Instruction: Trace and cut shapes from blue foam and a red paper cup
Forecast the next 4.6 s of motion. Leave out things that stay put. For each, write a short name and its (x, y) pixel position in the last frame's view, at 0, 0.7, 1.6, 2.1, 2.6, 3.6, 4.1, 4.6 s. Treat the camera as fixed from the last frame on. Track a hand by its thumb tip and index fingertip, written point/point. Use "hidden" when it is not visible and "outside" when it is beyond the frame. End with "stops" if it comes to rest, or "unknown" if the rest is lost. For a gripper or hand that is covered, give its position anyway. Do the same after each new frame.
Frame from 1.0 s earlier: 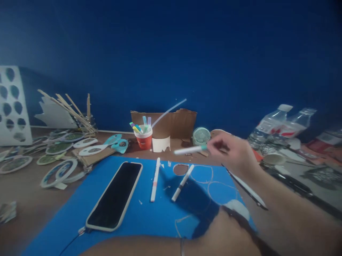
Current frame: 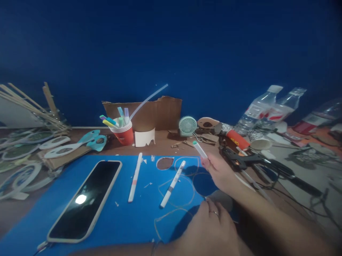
white marker with green end: (201, 151) (209, 151) (224, 178) (224, 179) (220, 175) (221, 175) (221, 175) (221, 173)
left hand: (237, 233)/(227, 212) (232, 229)/(230, 210) (226, 231)/(226, 218) unknown
right hand: (203, 159)/(203, 167) (205, 155)/(201, 161) (208, 182)/(217, 189) (207, 182)/(216, 191) (206, 180)/(216, 190) (207, 180)/(215, 191) (207, 182)/(214, 191) (208, 178)/(217, 187)

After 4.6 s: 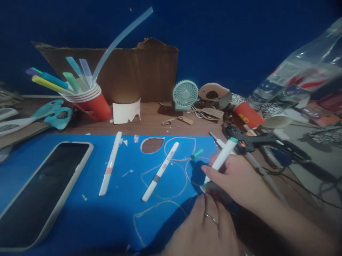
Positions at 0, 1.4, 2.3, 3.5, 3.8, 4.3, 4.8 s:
white marker with green end: (221, 159) (223, 158) (227, 156) (240, 155) (250, 163) (247, 160) (236, 155)
left hand: (223, 229)/(223, 208) (239, 231)/(224, 205) (230, 227)/(225, 203) (233, 234)/(227, 202) (227, 231)/(226, 206) (223, 228)/(226, 203) (224, 230)/(226, 204)
right hand: (204, 165)/(213, 176) (205, 165)/(216, 177) (210, 162)/(221, 173) (220, 160)/(227, 170) (224, 165)/(231, 176) (225, 162)/(230, 172) (219, 160)/(227, 172)

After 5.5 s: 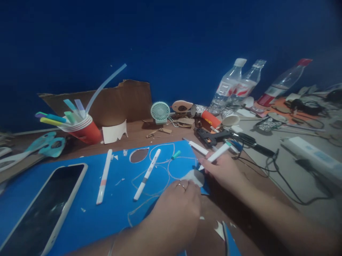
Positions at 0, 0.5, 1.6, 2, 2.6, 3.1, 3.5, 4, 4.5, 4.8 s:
white marker with green end: (216, 155) (216, 157) (259, 213) (224, 224) (218, 224) (223, 225) (222, 222) (233, 216) (238, 208) (239, 197)
left hand: (196, 209)/(200, 191) (195, 208)/(200, 192) (184, 193)/(199, 181) (181, 191)/(196, 176) (180, 191)/(197, 178) (185, 190)/(196, 180) (181, 191)/(197, 182) stops
right hand: (200, 159)/(207, 169) (200, 160)/(207, 170) (220, 192)/(219, 199) (204, 201)/(201, 202) (198, 199)/(197, 202) (204, 198)/(208, 209) (203, 197)/(205, 206) (211, 191)/(215, 202) (215, 189)/(219, 200) (215, 182)/(220, 193)

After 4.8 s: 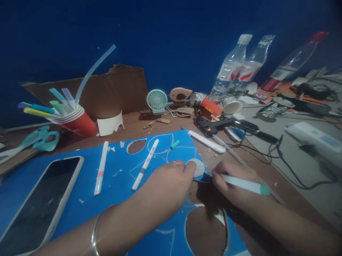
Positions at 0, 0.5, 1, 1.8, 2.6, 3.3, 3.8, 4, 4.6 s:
white marker with green end: (239, 183) (239, 169) (241, 181) (239, 172) (242, 169) (176, 147) (179, 133) (182, 129) (188, 124)
green marker cap: (175, 144) (175, 144) (175, 144) (175, 144) (175, 144) (170, 143) (167, 142) (167, 140) (159, 137)
left hand: (180, 181)/(195, 172) (179, 180)/(193, 172) (181, 180)/(193, 172) (181, 180)/(193, 175) (181, 184)/(194, 175) (192, 194)/(192, 185) (186, 183)/(194, 176) (175, 169)/(184, 164) (158, 136)/(158, 138)
right hand: (215, 170)/(219, 181) (215, 162)/(220, 171) (215, 170)/(219, 180) (215, 166)/(222, 177) (217, 164)/(223, 175) (176, 150)/(169, 150) (170, 143)/(171, 136) (169, 139)/(175, 131) (188, 115)/(176, 124)

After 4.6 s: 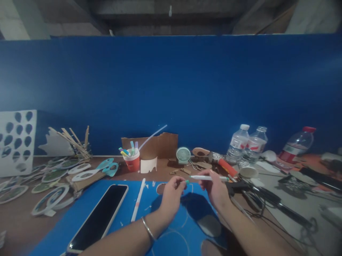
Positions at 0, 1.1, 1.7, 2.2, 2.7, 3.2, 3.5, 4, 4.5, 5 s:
white marker with green end: (208, 178) (207, 177) (155, 192) (157, 196) stops
green marker cap: (187, 182) (192, 180) (150, 206) (153, 211) stops
white marker with pink band: (138, 200) (138, 200) (138, 200) (143, 187) (189, 178) (201, 198) (202, 199) (196, 180) (189, 187) (191, 193)
left hand: (186, 181)/(185, 183) (190, 178)/(188, 180) (153, 209)/(151, 206) (146, 199)/(143, 204) (184, 187)/(182, 184) (202, 198)/(199, 212) (205, 198)/(198, 217) (186, 183)/(188, 185) (185, 187)/(184, 188) (190, 193)/(189, 196)
right hand: (208, 170)/(199, 175) (200, 175)/(194, 180) (211, 168)/(213, 183) (206, 172)/(208, 182) (194, 179)/(188, 179) (213, 167)/(217, 188) (219, 168)/(222, 190) (199, 180)/(203, 184) (192, 186)/(196, 190) (199, 188)/(199, 191)

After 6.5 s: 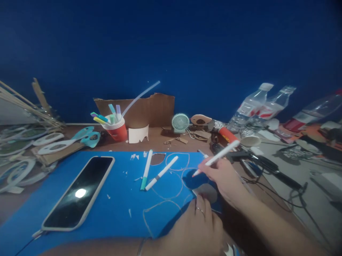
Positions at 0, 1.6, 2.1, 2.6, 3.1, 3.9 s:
right hand: (199, 165)/(201, 168) (196, 173)/(201, 183) (199, 170)/(203, 179) (201, 169)/(206, 178) (201, 169)/(205, 178) (208, 165)/(211, 173)

